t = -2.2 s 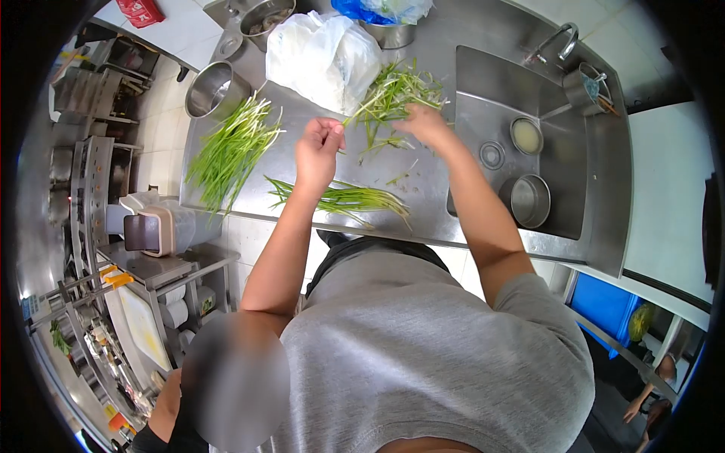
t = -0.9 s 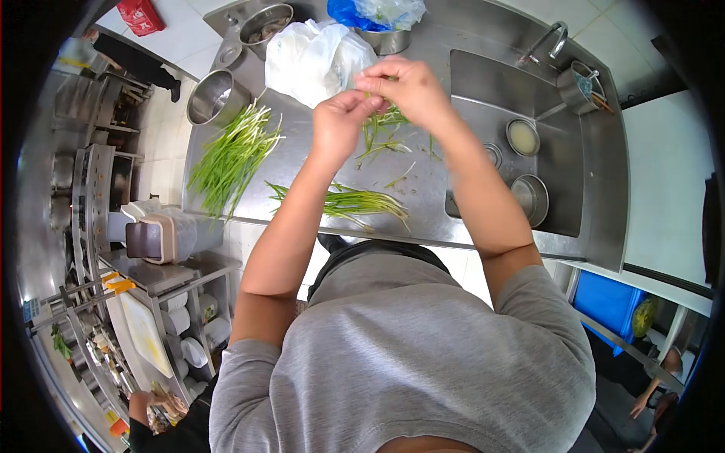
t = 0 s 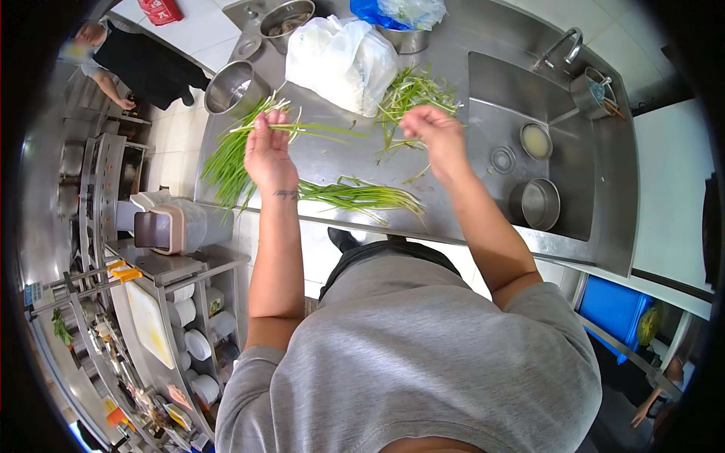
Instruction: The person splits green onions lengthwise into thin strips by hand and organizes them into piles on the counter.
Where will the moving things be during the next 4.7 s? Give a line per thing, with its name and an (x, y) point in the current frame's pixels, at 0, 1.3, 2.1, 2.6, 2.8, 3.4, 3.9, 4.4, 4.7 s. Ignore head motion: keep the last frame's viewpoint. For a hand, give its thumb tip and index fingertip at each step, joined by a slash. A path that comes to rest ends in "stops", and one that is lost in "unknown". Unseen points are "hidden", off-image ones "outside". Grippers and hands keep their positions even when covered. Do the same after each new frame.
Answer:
green onion stalks: hidden (374, 169) (354, 149) (375, 139) (359, 138) (369, 130) (406, 75) (387, 60) (365, 68)
left hand: (255, 121)/(263, 115) (383, 174)/(381, 166) (355, 151)/(352, 154) (374, 140)/(369, 142) (357, 139)/(353, 143) (364, 131)/(365, 140) (331, 113)/(334, 117) (395, 62)/(403, 65) (355, 55)/(360, 57)
right hand: (409, 118)/(406, 118) (407, 170)/(408, 165) (425, 123)/(426, 118) (395, 128)/(393, 125) (433, 95)/(431, 91) (416, 90)/(410, 88) (473, 40)/(468, 36) (383, 45)/(375, 41) (379, 83)/(371, 74)

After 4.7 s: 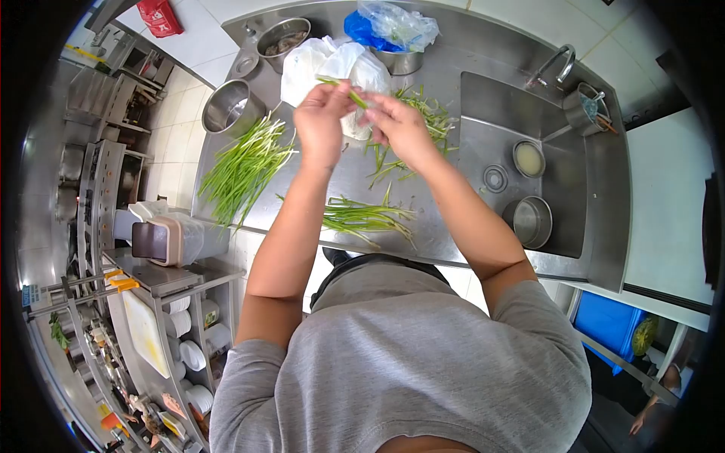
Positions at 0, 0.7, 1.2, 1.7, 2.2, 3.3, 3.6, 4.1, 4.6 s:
green onion stalks: (353, 97) (297, 125) (310, 125) (306, 132) (319, 130) (230, 168) hidden hidden hidden
left hand: (344, 85)/(349, 86) (229, 120)/(237, 117) (261, 115)/(267, 118) (261, 120)/(267, 123) (288, 116)/(292, 122) (230, 176)/(230, 167) (267, 189)/(269, 178) (363, 201)/(365, 193) (375, 189)/(372, 187)
right hand: (368, 113)/(360, 103) (399, 145)/(398, 138) (358, 141)/(369, 118) (399, 103)/(402, 92) (361, 137)/(361, 124) (397, 223)/(405, 214) (411, 221)/(414, 210) (400, 201)/(399, 198) (403, 195)/(407, 183)

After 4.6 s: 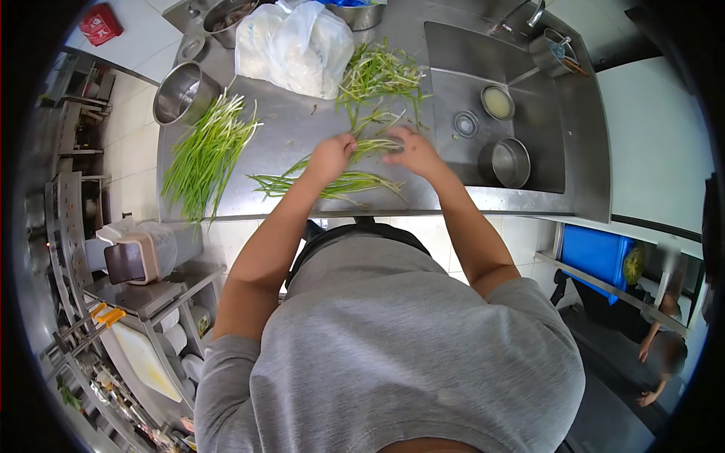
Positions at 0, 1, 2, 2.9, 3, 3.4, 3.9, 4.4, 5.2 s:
small bunch of green onions: (349, 149) (363, 137) (362, 124) (380, 88) (366, 89) (335, 90) (309, 92) (265, 101) (329, 115)
left hand: (356, 146)/(351, 144) (366, 137)/(361, 135) (361, 124)/(360, 132) (380, 91)/(379, 90) (365, 82)/(367, 82) (293, 71)/(300, 75) (228, 82)/(237, 87) (226, 92)/(232, 98) (333, 96)/(331, 103)
right hand: (387, 148)/(388, 135) (382, 132)/(382, 126) (392, 100)/(391, 93) (375, 78)/(370, 62) (365, 84)/(359, 64) (386, 114)/(381, 97) (405, 110)/(403, 103) (414, 65)/(416, 57) (356, 81)/(357, 71)

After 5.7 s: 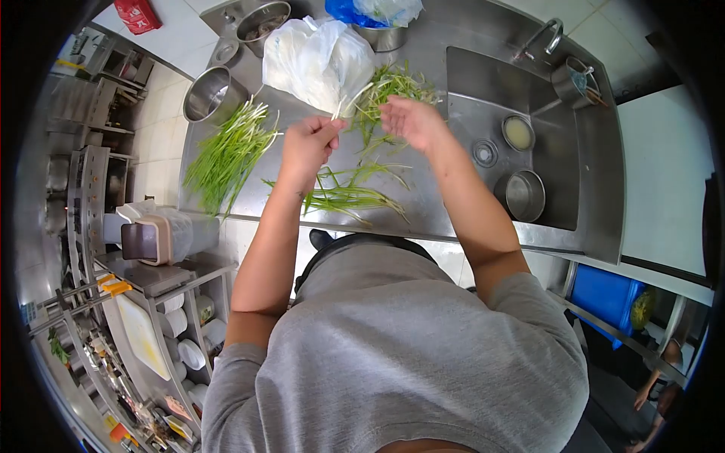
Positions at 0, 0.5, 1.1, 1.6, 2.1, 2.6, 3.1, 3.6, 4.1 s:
small bunch of green onions: (326, 136) (329, 141) (334, 151) (336, 139) (333, 139) (328, 149) (312, 147) (330, 142) (327, 141)
left hand: (340, 122)/(344, 128) (341, 134)/(345, 138) (342, 135)/(345, 118) (344, 131)/(347, 133) (340, 130)/(340, 132) (332, 135)/(321, 97) (315, 134)/(305, 96) (330, 131)/(319, 91) (328, 130)/(319, 95)
right hand: (389, 94)/(384, 98) (398, 82)/(394, 88) (350, 126)/(351, 126) (361, 109)/(357, 113) (354, 128)/(352, 114) (348, 149)/(344, 140) (403, 103)/(402, 95) (343, 142)/(341, 132) (386, 99)/(387, 97)

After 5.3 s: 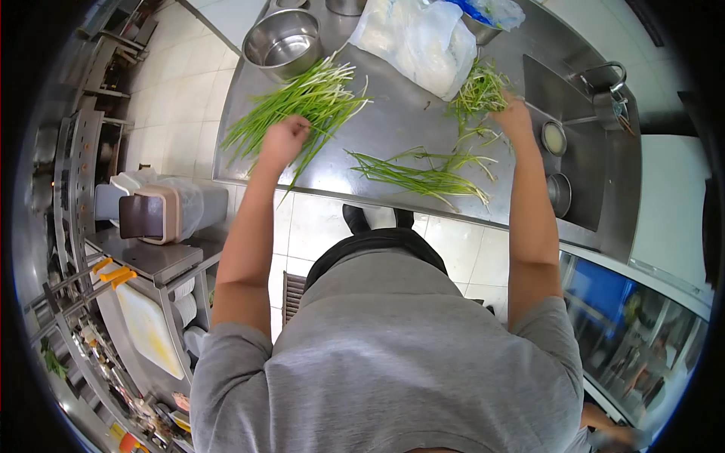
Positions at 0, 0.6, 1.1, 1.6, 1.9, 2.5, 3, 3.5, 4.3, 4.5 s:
green onion stalk: hidden (424, 155) (476, 140) (467, 138) (495, 127) (558, 127) (513, 85) (411, 66) hidden hidden
green onion stalk: hidden hidden hidden (484, 151) (484, 151) (484, 151) (484, 151) (484, 151) (485, 133) (506, 125)
left hand: (304, 129)/(301, 122) (370, 133)/(376, 117) (479, 146)/(476, 140) (460, 141)/(455, 142) (483, 132)/(479, 135) (518, 124)/(516, 112) (485, 61)/(486, 61) (384, 47)/(390, 44) (487, 133)/(481, 127) (506, 124)/(499, 123)
right hand: (506, 98)/(505, 93) (481, 165)/(483, 162) (495, 147)/(496, 142) (539, 142)/(537, 137) (529, 115)/(529, 102) (556, 113)/(557, 96) (528, 133)/(524, 125) (572, 117)/(570, 113) (508, 127)/(507, 121) (515, 126)/(513, 121)

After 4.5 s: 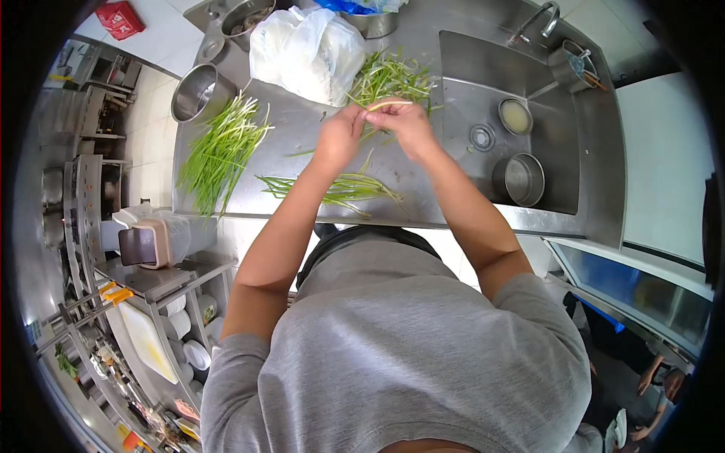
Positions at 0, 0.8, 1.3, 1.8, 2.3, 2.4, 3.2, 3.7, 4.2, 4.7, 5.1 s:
green onion stalk: (355, 117) (352, 109) (321, 106) (283, 87) (232, 108) (216, 118) hidden hidden hidden hidden hidden
green onion stalks: hidden hidden hidden hidden hidden hidden (352, 167) (352, 149) (340, 147) (320, 145) (326, 138)
left hand: (363, 114)/(362, 116) (356, 113)/(354, 118) (322, 108)/(327, 111) (253, 80)/(258, 77) (195, 111)/(201, 104) (175, 119)/(180, 113) (364, 164)/(364, 155) (358, 151)/(352, 153) (342, 149)/(339, 152) (326, 147)/(327, 152) (337, 135)/(334, 134)
right hand: (373, 113)/(372, 108) (365, 109)/(360, 108) (417, 75)/(425, 58) (356, 104)/(351, 97) (388, 88)/(388, 86) (411, 70)/(408, 69) (383, 167)/(385, 165) (388, 137)/(387, 136) (385, 114)/(381, 99) (390, 97)/(395, 81) (349, 146)/(348, 141)

